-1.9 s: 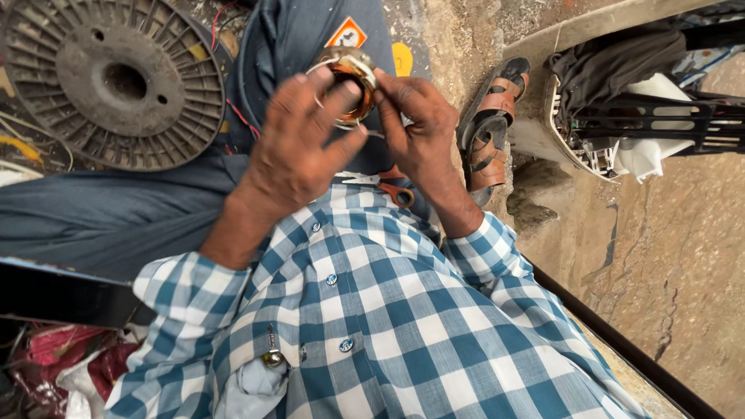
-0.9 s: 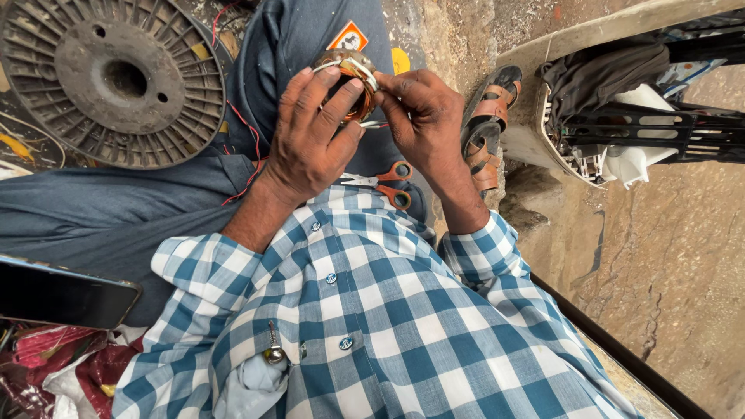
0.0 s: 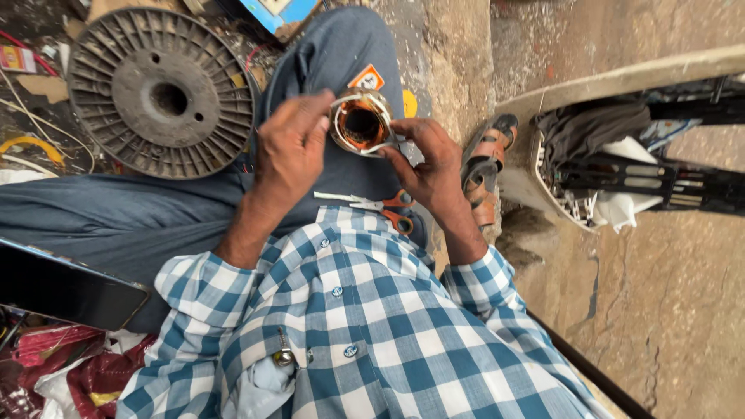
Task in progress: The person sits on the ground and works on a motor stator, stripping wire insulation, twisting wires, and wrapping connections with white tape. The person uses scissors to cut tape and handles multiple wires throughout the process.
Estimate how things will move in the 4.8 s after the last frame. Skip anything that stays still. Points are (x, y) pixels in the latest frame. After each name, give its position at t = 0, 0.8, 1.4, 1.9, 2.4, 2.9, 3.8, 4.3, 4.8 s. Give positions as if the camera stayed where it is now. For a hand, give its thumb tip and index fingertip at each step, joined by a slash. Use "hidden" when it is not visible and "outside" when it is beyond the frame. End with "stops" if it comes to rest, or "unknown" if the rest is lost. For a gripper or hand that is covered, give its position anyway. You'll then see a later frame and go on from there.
copper-wound motor stator: (361, 122) (363, 122) (363, 120) (369, 112) (381, 111) (342, 113) stops
left hand: (325, 119)/(329, 97) (348, 119)/(349, 113) (374, 102)/(370, 84) (377, 59)/(371, 52) (387, 69)/(381, 59) (258, 113)/(207, 39) outside unknown
right hand: (384, 149)/(396, 124) (381, 149)/(396, 127) (372, 124)/(382, 97) (373, 99)/(379, 62) (382, 104)/(396, 65) (419, 120)/(472, 35) (425, 79)/outside (441, 54)/outside (397, 82)/(429, 48)

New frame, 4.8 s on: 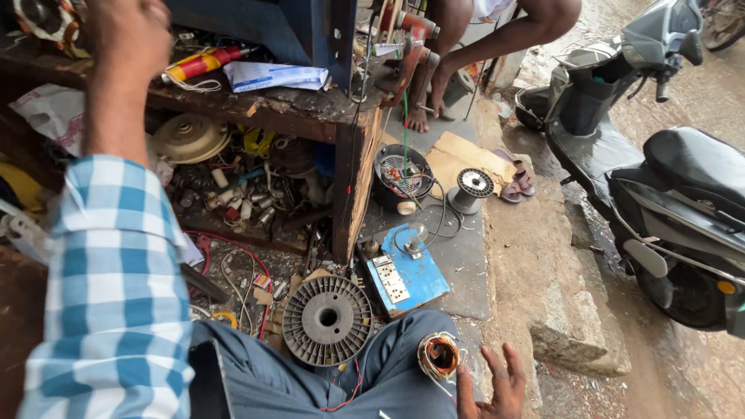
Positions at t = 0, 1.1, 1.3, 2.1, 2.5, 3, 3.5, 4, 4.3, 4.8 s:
length of white string: hidden hidden hidden (382, 270) (365, 296) (356, 299) (327, 358) (375, 320) (365, 334) (365, 321)
short thin copper wire: hidden hidden hidden hidden hidden (361, 302) (409, 298) (381, 315) (379, 327) (387, 316)
right hand: (462, 367)/(485, 351) (420, 408)/(427, 343) (411, 365)/(421, 292) (466, 320)/(461, 315) (465, 382)/(458, 379) (368, 306)/(364, 301) (418, 297)/(415, 302) (390, 311)/(385, 314) (383, 337)/(384, 334) (395, 321)/(394, 320)

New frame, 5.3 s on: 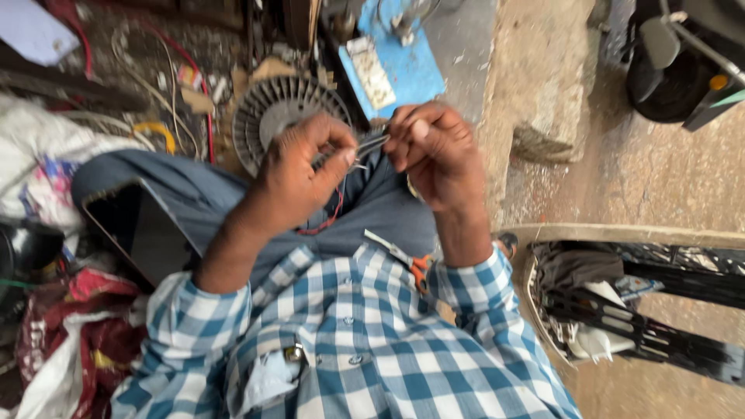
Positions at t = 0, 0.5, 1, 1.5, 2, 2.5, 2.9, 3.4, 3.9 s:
length of white string: (361, 151) (352, 145) (352, 148) (341, 168) (336, 167) (343, 172) (348, 175) stops
short thin copper wire: (390, 136) (380, 124) (384, 136) (385, 160) (386, 200) (383, 203) (385, 202) stops
left hand: (350, 152)/(344, 141) (363, 131)/(366, 114) (371, 148)/(365, 143) (364, 167)/(357, 165) (382, 199)/(378, 193) (380, 202)/(376, 193) (379, 202)/(376, 195) (383, 206)/(381, 194) (380, 206)/(376, 201)
right hand: (420, 131)/(411, 126) (395, 125)/(397, 128) (398, 144)/(399, 145) (440, 169)/(441, 155) (395, 200)/(397, 201) (394, 203)/(393, 206) (405, 197)/(391, 198) (396, 212)/(387, 209) (408, 202)/(402, 204)

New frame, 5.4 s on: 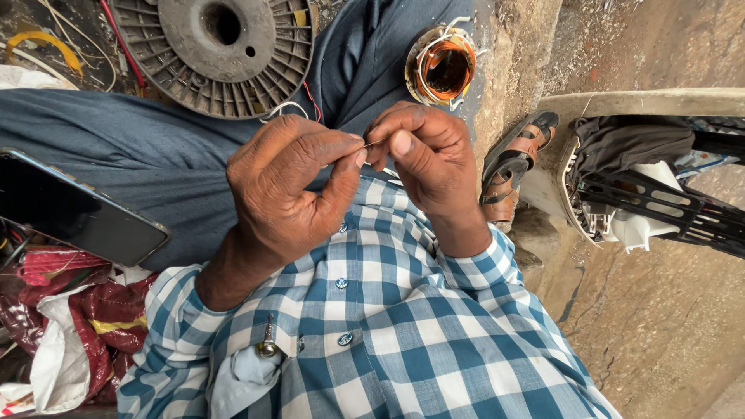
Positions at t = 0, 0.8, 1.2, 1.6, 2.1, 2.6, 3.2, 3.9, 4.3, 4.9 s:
right hand: (399, 137)/(379, 135) (402, 150)/(376, 143) (395, 151)/(372, 146) (400, 147)/(377, 143) (379, 162)/(382, 149) (384, 160)/(384, 150) (382, 157)/(382, 148) (374, 155)/(380, 148) (381, 148)/(384, 142) (383, 157)/(382, 145)

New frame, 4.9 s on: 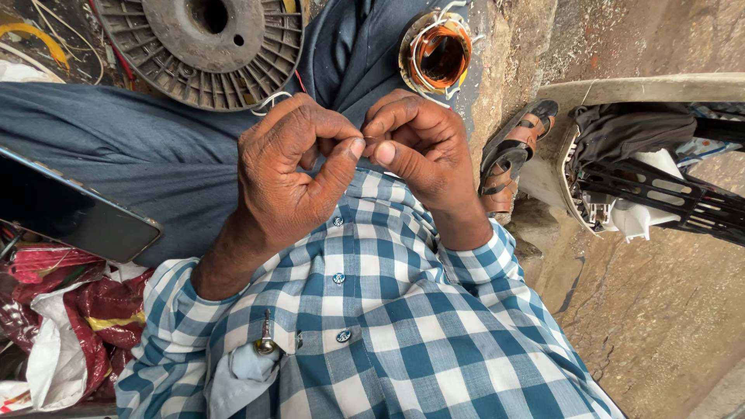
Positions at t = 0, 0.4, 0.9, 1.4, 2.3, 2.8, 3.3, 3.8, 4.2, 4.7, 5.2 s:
left hand: (357, 141)/(349, 141) (364, 148)/(356, 150) (363, 147)/(355, 146) (356, 140)/(357, 136) (361, 149)/(350, 140) (356, 149)/(348, 134) (351, 149)/(342, 132) (349, 150)/(341, 153) (344, 145)/(328, 159) (355, 147)/(349, 141) (355, 149)/(350, 145)
right hand: (378, 148)/(377, 136) (386, 143)/(381, 139) (386, 143)/(375, 140) (381, 146)/(376, 144) (377, 144)/(381, 139) (388, 133)/(388, 152) (388, 131)/(383, 147) (367, 152)/(368, 154) (369, 153)/(371, 145) (371, 155)/(369, 141) (377, 152)/(372, 144)

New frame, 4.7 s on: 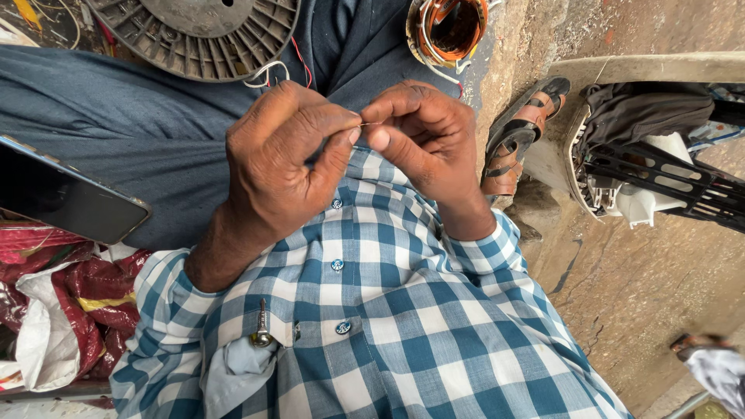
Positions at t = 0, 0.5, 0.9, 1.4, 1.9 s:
short thin copper wire: (368, 123) (366, 128) (366, 131) (361, 137) hidden
left hand: (356, 126)/(350, 119) (357, 127)/(352, 123) (356, 123)/(350, 128) (351, 137)/(341, 132) (344, 121)/(336, 119)
right hand: (374, 134)/(372, 119) (381, 131)/(375, 122) (381, 135)/(373, 126) (375, 142)/(378, 140) (385, 111)/(387, 107)

